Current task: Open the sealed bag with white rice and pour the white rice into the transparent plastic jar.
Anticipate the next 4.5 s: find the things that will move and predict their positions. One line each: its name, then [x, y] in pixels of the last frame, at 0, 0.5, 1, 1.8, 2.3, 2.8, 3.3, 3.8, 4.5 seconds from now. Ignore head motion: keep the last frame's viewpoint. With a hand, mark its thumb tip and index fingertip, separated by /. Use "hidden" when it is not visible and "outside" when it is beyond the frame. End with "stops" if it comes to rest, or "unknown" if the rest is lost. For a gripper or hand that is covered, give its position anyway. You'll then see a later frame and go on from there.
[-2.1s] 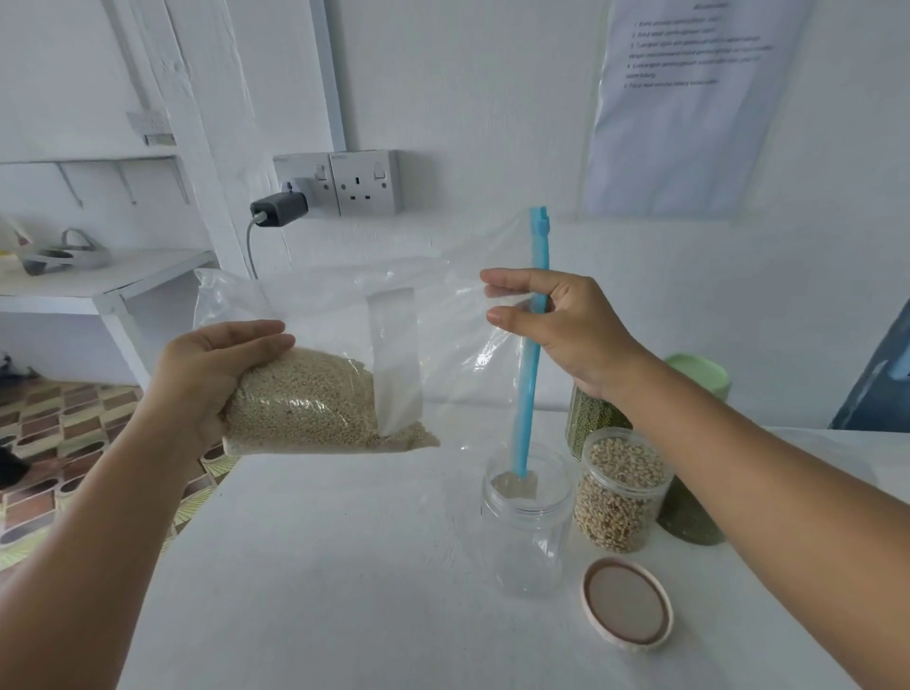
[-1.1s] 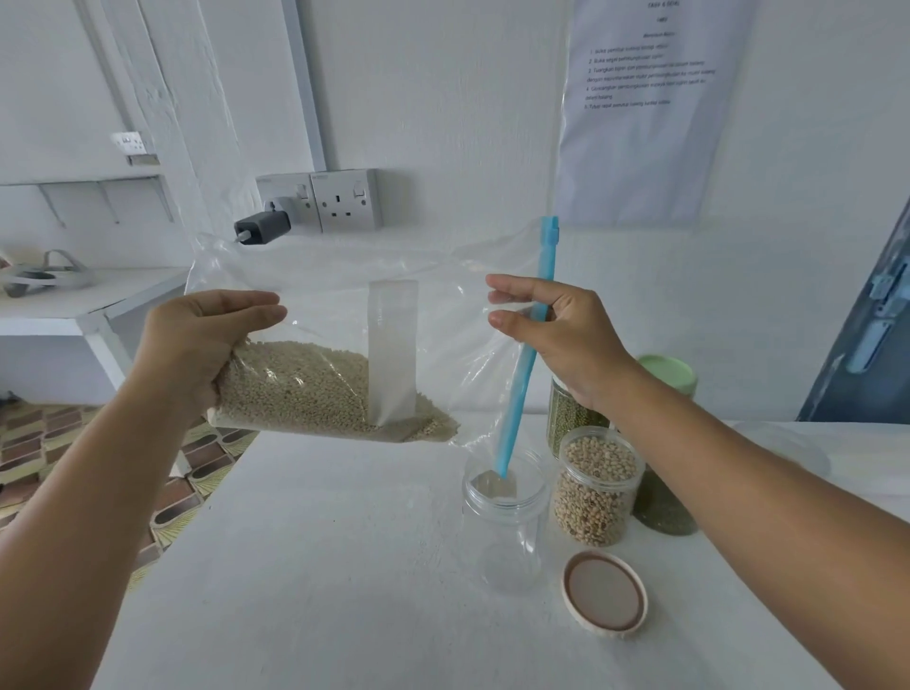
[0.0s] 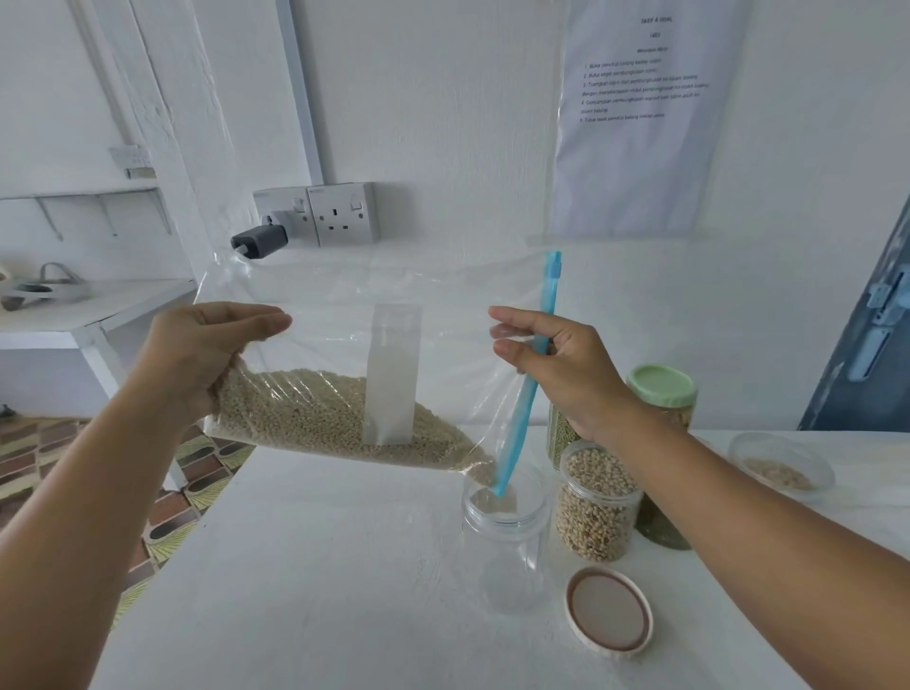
clear zip bag with blue seal: [373, 363] [374, 342] [375, 349] [361, 353] [367, 353] [370, 348] stops
left hand: [290, 323]/[281, 317] [289, 280]/[276, 276] [294, 284]/[281, 281] [277, 294]/[265, 289] [288, 294]/[277, 290] [291, 281]/[279, 276] [296, 274]/[285, 270] [283, 274]/[272, 271] [286, 267]/[277, 265]

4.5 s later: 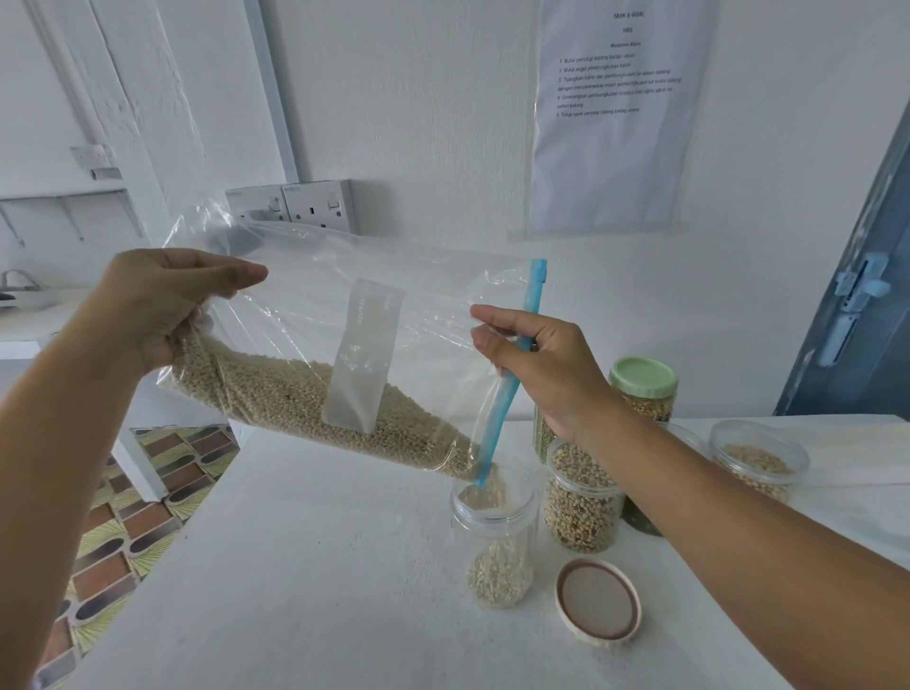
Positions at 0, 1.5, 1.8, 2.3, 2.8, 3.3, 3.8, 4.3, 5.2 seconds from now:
left hand: [261, 267]/[251, 265] [268, 269]/[257, 269] [266, 266]/[254, 267] [259, 257]/[247, 267] [257, 246]/[243, 253] [262, 247]/[249, 252] [251, 252]/[238, 256] [260, 253]/[249, 261] [269, 274]/[261, 277]

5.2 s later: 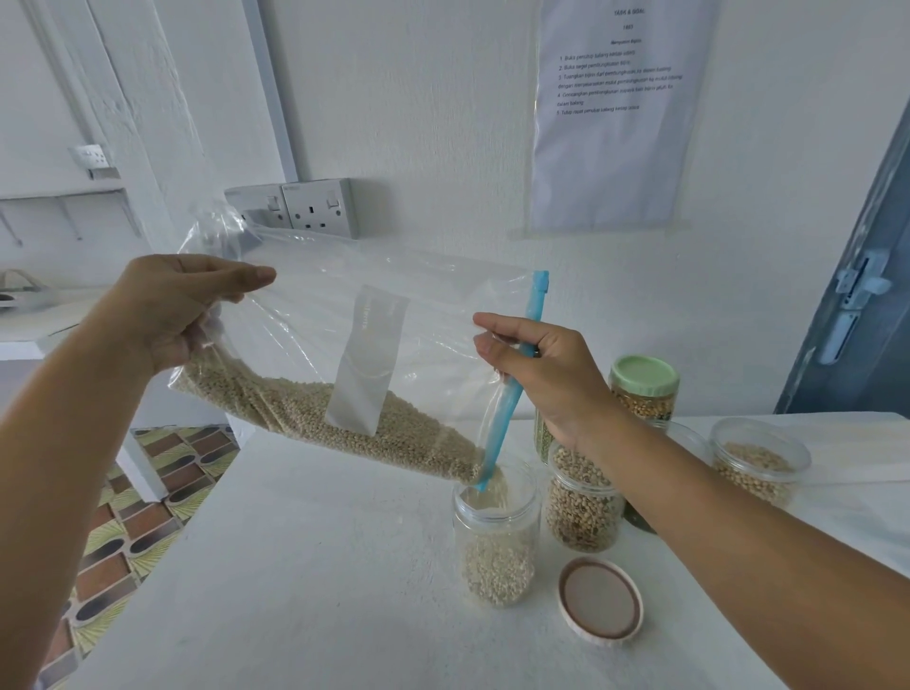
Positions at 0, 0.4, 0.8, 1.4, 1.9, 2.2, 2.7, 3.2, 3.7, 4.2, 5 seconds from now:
clear zip bag with blue seal: [351, 349] [346, 342] [349, 343] [353, 344] [352, 338] [350, 338] [346, 323] stops
left hand: [269, 273]/[260, 277] [263, 264]/[252, 268] [267, 265]/[254, 273] [270, 272]/[263, 270] [269, 259]/[262, 256] [276, 266]/[258, 258] [259, 231]/[250, 238] [257, 230]/[248, 237] [262, 226]/[253, 234] [266, 240]/[250, 244] [274, 236]/[257, 240]

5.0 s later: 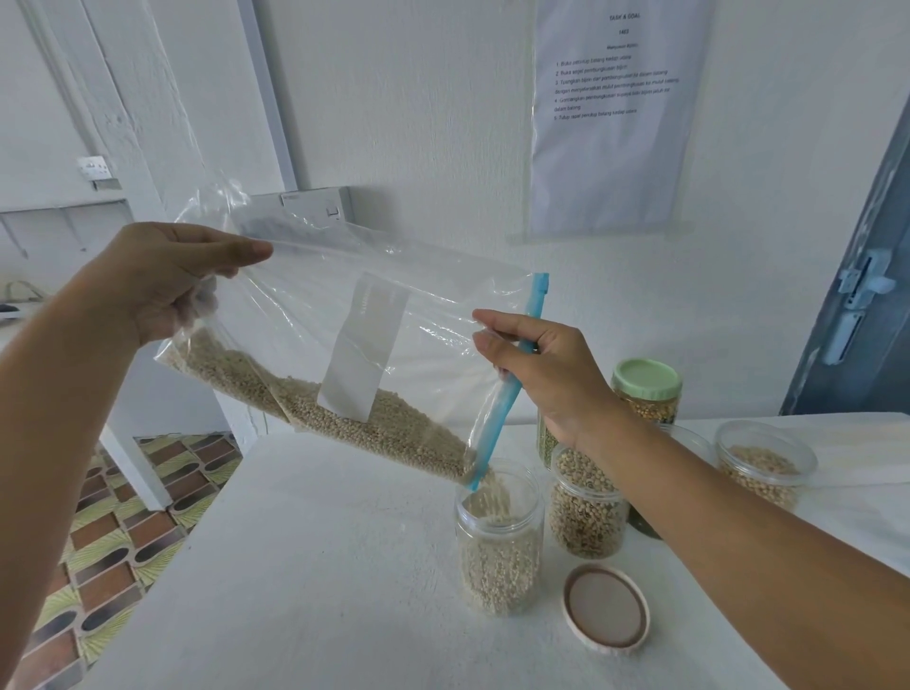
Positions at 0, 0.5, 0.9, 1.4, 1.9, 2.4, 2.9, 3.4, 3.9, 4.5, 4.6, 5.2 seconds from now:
clear zip bag with blue seal: [347, 336] [351, 340] [355, 340] [358, 338] [359, 339] [356, 339] [363, 340] stops
left hand: [272, 247]/[256, 250] [275, 254]/[259, 257] [272, 250]/[261, 258] [275, 245]/[267, 250] [286, 252]/[267, 254] [273, 244]/[263, 252] [286, 251]/[268, 253] [288, 249]/[274, 250] [285, 244]/[274, 250] [294, 249]/[277, 252] stops
right hand: [481, 339]/[477, 315] [486, 343]/[483, 318] [487, 345]/[485, 320] [493, 346]/[491, 322] [494, 347]/[490, 322] [492, 348]/[488, 324] [496, 349]/[492, 324] stops

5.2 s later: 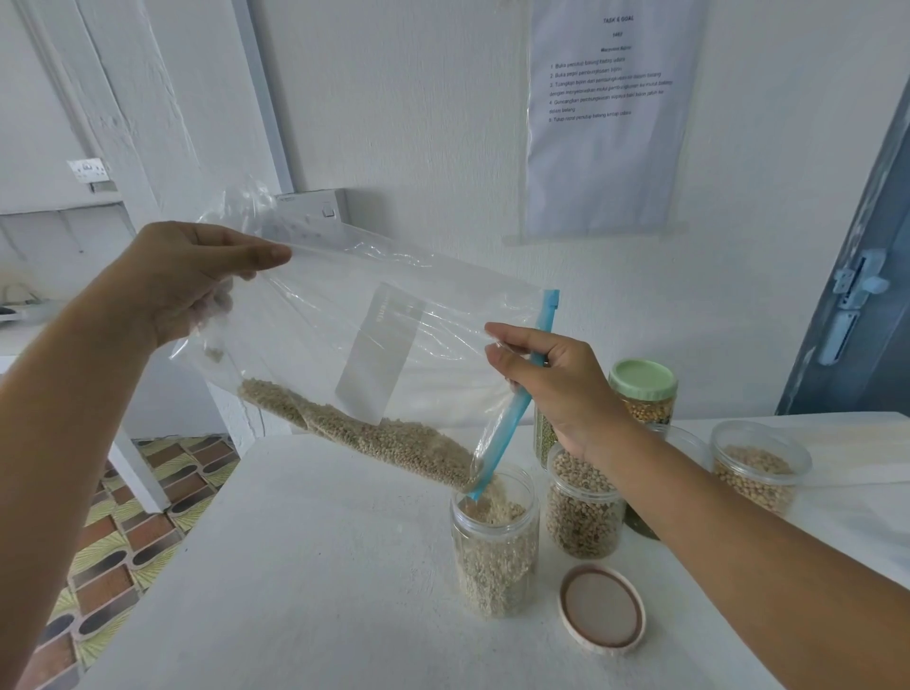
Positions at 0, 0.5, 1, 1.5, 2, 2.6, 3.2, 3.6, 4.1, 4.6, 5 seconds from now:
clear zip bag with blue seal: [363, 341] [364, 343] [364, 339] [366, 339] [365, 342] [367, 337] [373, 335] stops
left hand: [286, 248]/[275, 252] [287, 245]/[277, 252] [285, 241]/[273, 247] [291, 243]/[277, 247] [287, 246]/[278, 253] [296, 238]/[278, 243] [302, 234]/[294, 232] [301, 233]/[292, 231] [309, 234]/[298, 230] [308, 228]/[298, 235] [314, 226]/[303, 232]

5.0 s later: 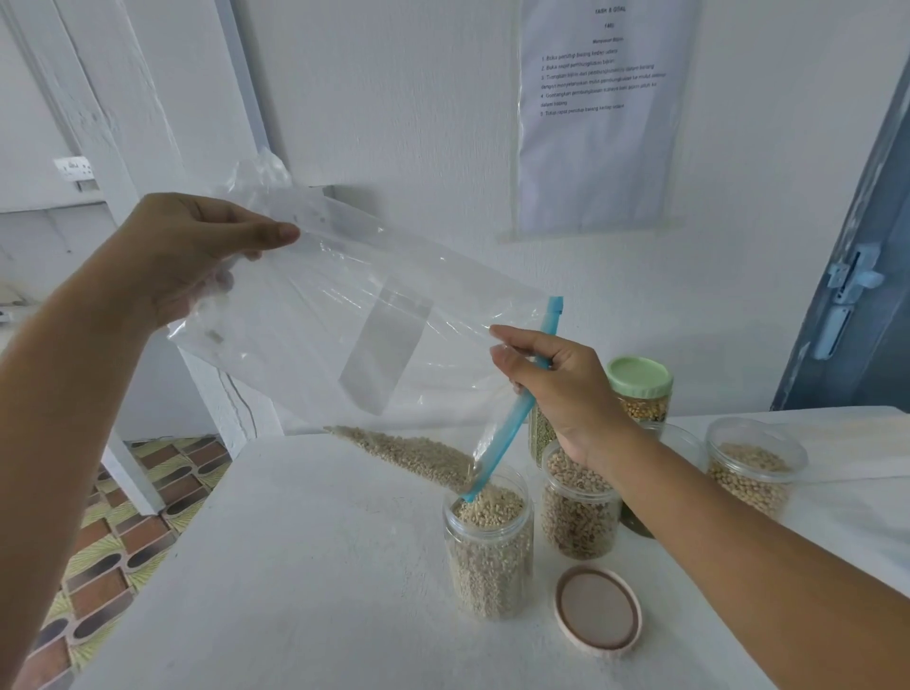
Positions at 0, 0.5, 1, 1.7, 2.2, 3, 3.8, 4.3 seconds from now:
left hand: [297, 224]/[286, 231] [297, 230]/[287, 235] [300, 218]/[288, 222] [305, 210]/[297, 201] [277, 246]/[294, 229] [262, 263]/[285, 245] [266, 236]/[279, 218] [268, 275]/[285, 252]

